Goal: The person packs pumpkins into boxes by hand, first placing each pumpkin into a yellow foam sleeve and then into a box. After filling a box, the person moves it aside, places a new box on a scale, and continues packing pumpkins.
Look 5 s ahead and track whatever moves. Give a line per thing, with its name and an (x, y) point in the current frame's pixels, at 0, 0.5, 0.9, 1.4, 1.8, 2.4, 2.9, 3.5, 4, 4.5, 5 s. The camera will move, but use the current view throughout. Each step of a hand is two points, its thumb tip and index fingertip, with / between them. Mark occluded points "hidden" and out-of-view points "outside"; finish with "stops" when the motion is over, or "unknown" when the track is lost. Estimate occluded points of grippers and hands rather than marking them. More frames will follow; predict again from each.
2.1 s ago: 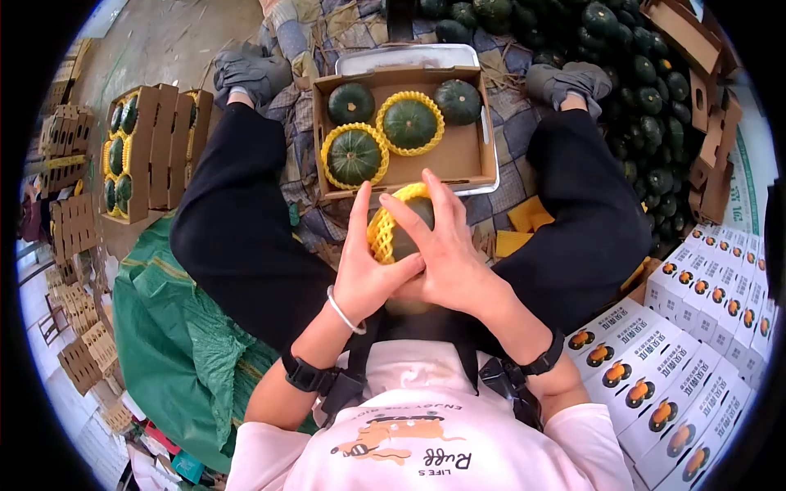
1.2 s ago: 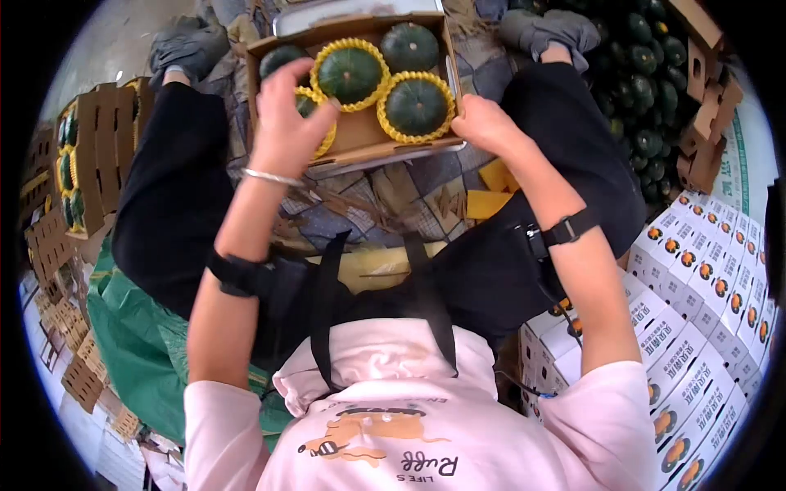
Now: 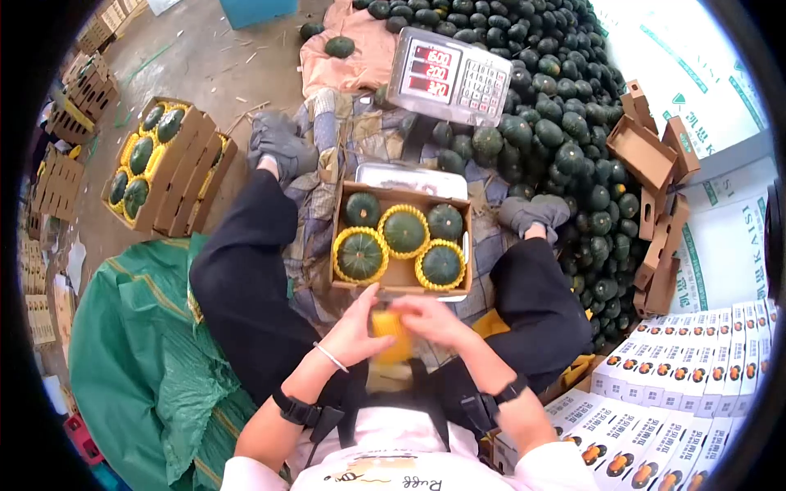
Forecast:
dark green pumpkin: (362, 209) (362, 209) (362, 209) (357, 203) (374, 237) (366, 307) (366, 295) (357, 209) (362, 211) stops
yellow foam sleeve: (391, 334) (365, 346) (371, 318) (370, 227) (366, 267) (361, 304) (353, 293) (352, 206) (357, 212) (363, 214) (363, 214)
yellow foam sleeve: hidden hidden hidden hidden hidden hidden (488, 321) (488, 321) (488, 321) (479, 331) (461, 312)
left hand: (385, 328)/(375, 287) (357, 320)/(372, 306) (361, 301)/(370, 278) (357, 213)/(350, 216) (332, 236)/(339, 237) (353, 294)/(378, 284) (375, 319)/(342, 262) (334, 239)/(333, 233) (334, 238)/(332, 233) (381, 251)/(382, 233) (448, 316)/(443, 286)
right hand: (406, 323)/(396, 310) (398, 346)/(389, 332) (409, 330)/(411, 317) (370, 197)/(379, 194) (393, 252)/(402, 251) (402, 282)/(390, 264) (361, 325)/(356, 270) (349, 230)/(344, 201) (345, 238)/(350, 209) (475, 308)/(479, 306) (458, 322)/(466, 284)

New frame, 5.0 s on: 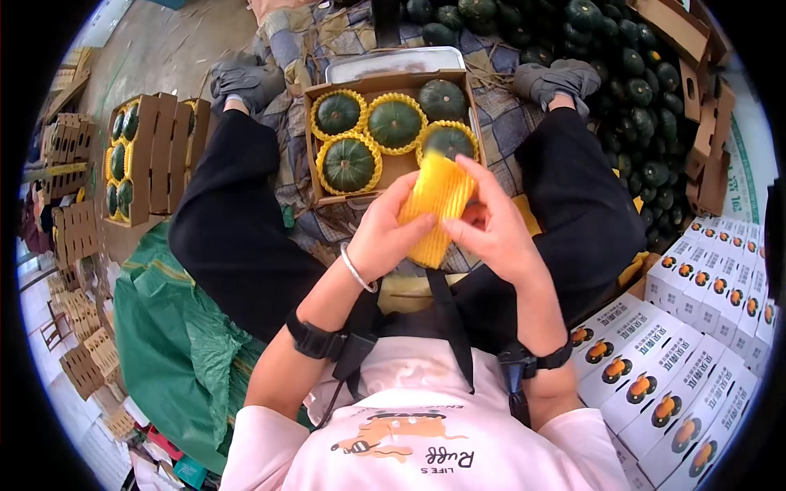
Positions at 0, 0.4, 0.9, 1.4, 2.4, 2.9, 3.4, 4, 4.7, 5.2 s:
dark green pumpkin: (442, 101) (442, 101) (442, 101) (442, 101) (390, 220) (396, 205) (441, 88) (439, 103) stops
yellow foam sleeve: (435, 209) (394, 236) (408, 211) (450, 159) (392, 223) (382, 201) (439, 80) (439, 104) stops
yellow foam sleeve: hidden hidden hidden hidden hidden (494, 214) (494, 214) (494, 214) (437, 240) (394, 220)
left hand: (435, 215)/(429, 176) (394, 224)/(391, 219) (385, 220)/(384, 176) (417, 156)/(427, 156) (363, 204)/(401, 189) (413, 237)/(368, 162) (403, 78)/(403, 69) (353, 116)/(351, 98) (427, 233)/(427, 214) (366, 231)/(357, 198)
right hand: (452, 221)/(458, 168) (419, 209)/(424, 201) (419, 222)/(426, 209) (488, 121)/(476, 124) (421, 193)/(416, 161) (387, 252)/(372, 179) (433, 111)/(418, 82) (467, 119)/(468, 101) (441, 217)/(447, 199) (397, 228)/(410, 212)

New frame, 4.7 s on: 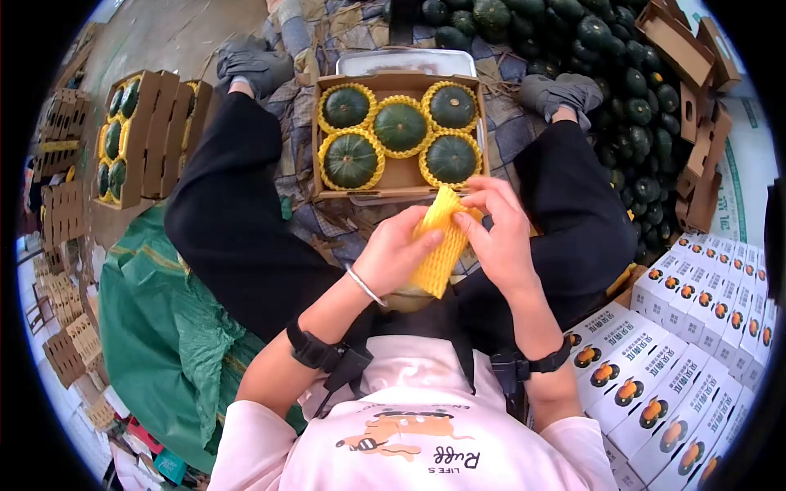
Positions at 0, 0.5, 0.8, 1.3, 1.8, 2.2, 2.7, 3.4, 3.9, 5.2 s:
open cardboard box: (400, 135) (400, 135) (400, 135) (400, 135) (404, 131) (395, 135) (395, 135) (399, 135) (404, 135) (113, 136)
yellow foam sleeve: (442, 241) (402, 218) (401, 210) (413, 175) (401, 174) (401, 174) (401, 174) (401, 174) (408, 175) hidden
yellow foam sleeve: (518, 220) (518, 220) (518, 220) (518, 220) (504, 199) (434, 237) (406, 219) (382, 75) (392, 88) hidden
left hand: (440, 233)/(439, 214) (380, 227)/(373, 194) (377, 208)/(382, 190) (397, 210)/(403, 166) (345, 191)/(330, 159) (438, 234)/(434, 219) (369, 221)/(368, 195) (331, 175)/(308, 153) (335, 173)/(323, 160) (132, 178)/(127, 153)
right hand: (456, 218)/(463, 201) (411, 226)/(424, 211) (413, 212)/(410, 183) (467, 143)/(469, 137) (512, 168)/(510, 167) (458, 218)/(463, 202) (434, 220)/(439, 199) (399, 77)/(396, 69) (476, 120)/(475, 124) (636, 265)/(638, 268)

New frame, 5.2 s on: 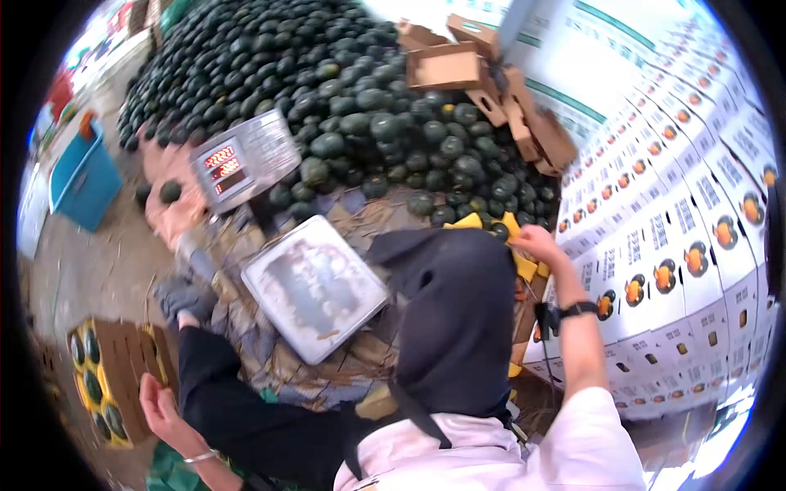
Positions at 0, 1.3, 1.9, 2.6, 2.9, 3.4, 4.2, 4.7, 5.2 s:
open cardboard box: (445, 68) (475, 147) (316, 304) (318, 278) stops
dark green pumpkin: hidden (443, 214) (443, 214) (370, 292) (345, 290) (278, 276) (275, 282) stops
dark green pumpkin: hidden hidden hidden (438, 216) (436, 219) (385, 240) (336, 242) stops
striped green pumpkin: hidden (420, 201) (420, 201) (420, 201) (420, 201) (420, 201) (409, 198) (317, 271) (315, 281)
dark green pumpkin: hidden hidden hidden hidden hidden hidden hidden (456, 191) (415, 220)
left hand: (159, 392)/(146, 376) (344, 254)/(335, 251) (275, 323)/(257, 303) (377, 236)/(398, 243) (333, 244)/(350, 244) (291, 275)/(281, 248) (284, 307)/(263, 288) (337, 260)/(318, 247) (383, 206)/(385, 211)
right hand: (514, 243)/(520, 243) (477, 186)/(482, 188) (459, 210)/(470, 204) (441, 219)/(446, 201) (438, 197)/(427, 210) (393, 216)/(380, 219) (402, 203)/(407, 191) (449, 208)/(458, 204) (446, 200)/(441, 200)

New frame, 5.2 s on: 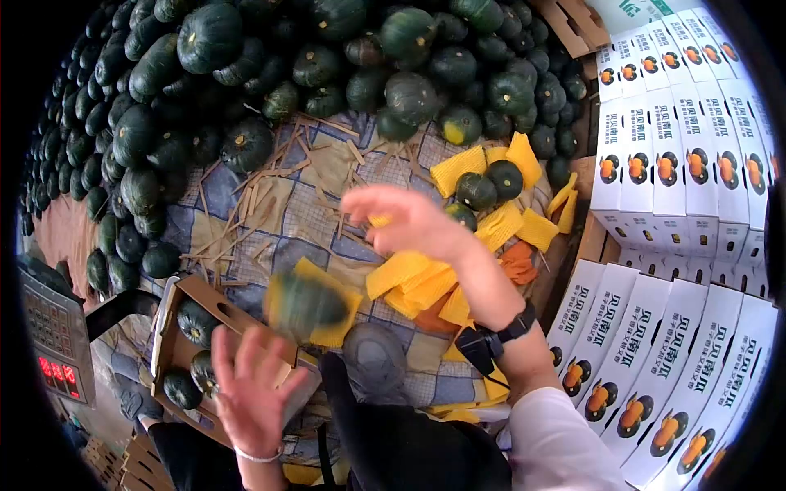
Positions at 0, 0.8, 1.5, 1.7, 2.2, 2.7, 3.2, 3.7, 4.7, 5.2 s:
open cardboard box: (221, 358) (221, 358) (212, 368) (216, 368) (224, 385) stops
dark green pumpkin: (307, 304) (250, 472) (226, 410) (226, 410) (226, 410) (226, 410) (226, 410) (226, 410) outside outside
green pumpkin with yellow patch: (395, 123) (311, 316) (273, 350) stops
yellow foam sleeve: hidden hidden (304, 289) (323, 299) outside outside outside outside outside outside
yellow foam sleeve: (333, 323) (333, 323) (333, 323) (336, 345) hidden hidden hidden hidden hidden hidden
left hand: (213, 389)/(229, 342) (211, 473)/(221, 445) (261, 424)/(235, 414) (267, 420)/(260, 413) outside outside outside outside outside outside
right hand: (379, 211)/(372, 183) (305, 336)/(290, 281) (314, 309)/(303, 279) (332, 325)/(323, 288) unknown

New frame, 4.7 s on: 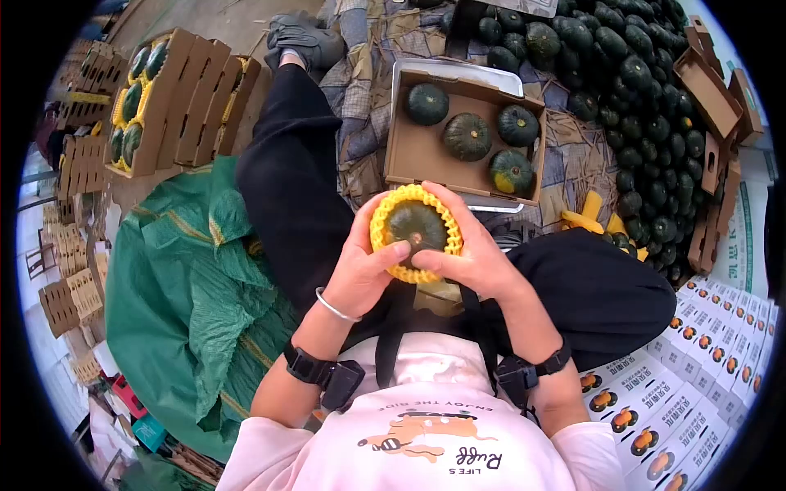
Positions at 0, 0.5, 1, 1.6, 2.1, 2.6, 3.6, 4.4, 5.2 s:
dark green pumpkin: (426, 104) (426, 104) (426, 104) (426, 104) (426, 104) (426, 104) (426, 104) (437, 108) (413, 190)
dark green pumpkin: (415, 232) (412, 242) (429, 240) (419, 230) (425, 172) (420, 145) stops
yellow foam sleeve: (415, 233) (419, 235) (426, 230) (419, 232) (414, 172) (420, 144) stops
yellow foam sleeve: hidden hidden hidden hidden (409, 227) (424, 228) (447, 207) (429, 104) (416, 191)
left hand: (407, 248)/(394, 197) (424, 251)/(392, 186) (397, 230)/(372, 178) (408, 250)/(414, 210) (408, 214)/(401, 194) (425, 234)/(419, 218) (420, 211)/(423, 167) (406, 102)/(406, 102) (400, 206)/(380, 161)
right hand: (418, 262)/(429, 189) (422, 227)/(433, 212) (427, 247)/(452, 197) (432, 277)/(453, 190) (413, 201)/(416, 150) (431, 181)/(437, 146) (464, 214)/(476, 201) (447, 85)/(456, 88) (438, 219)/(439, 150)

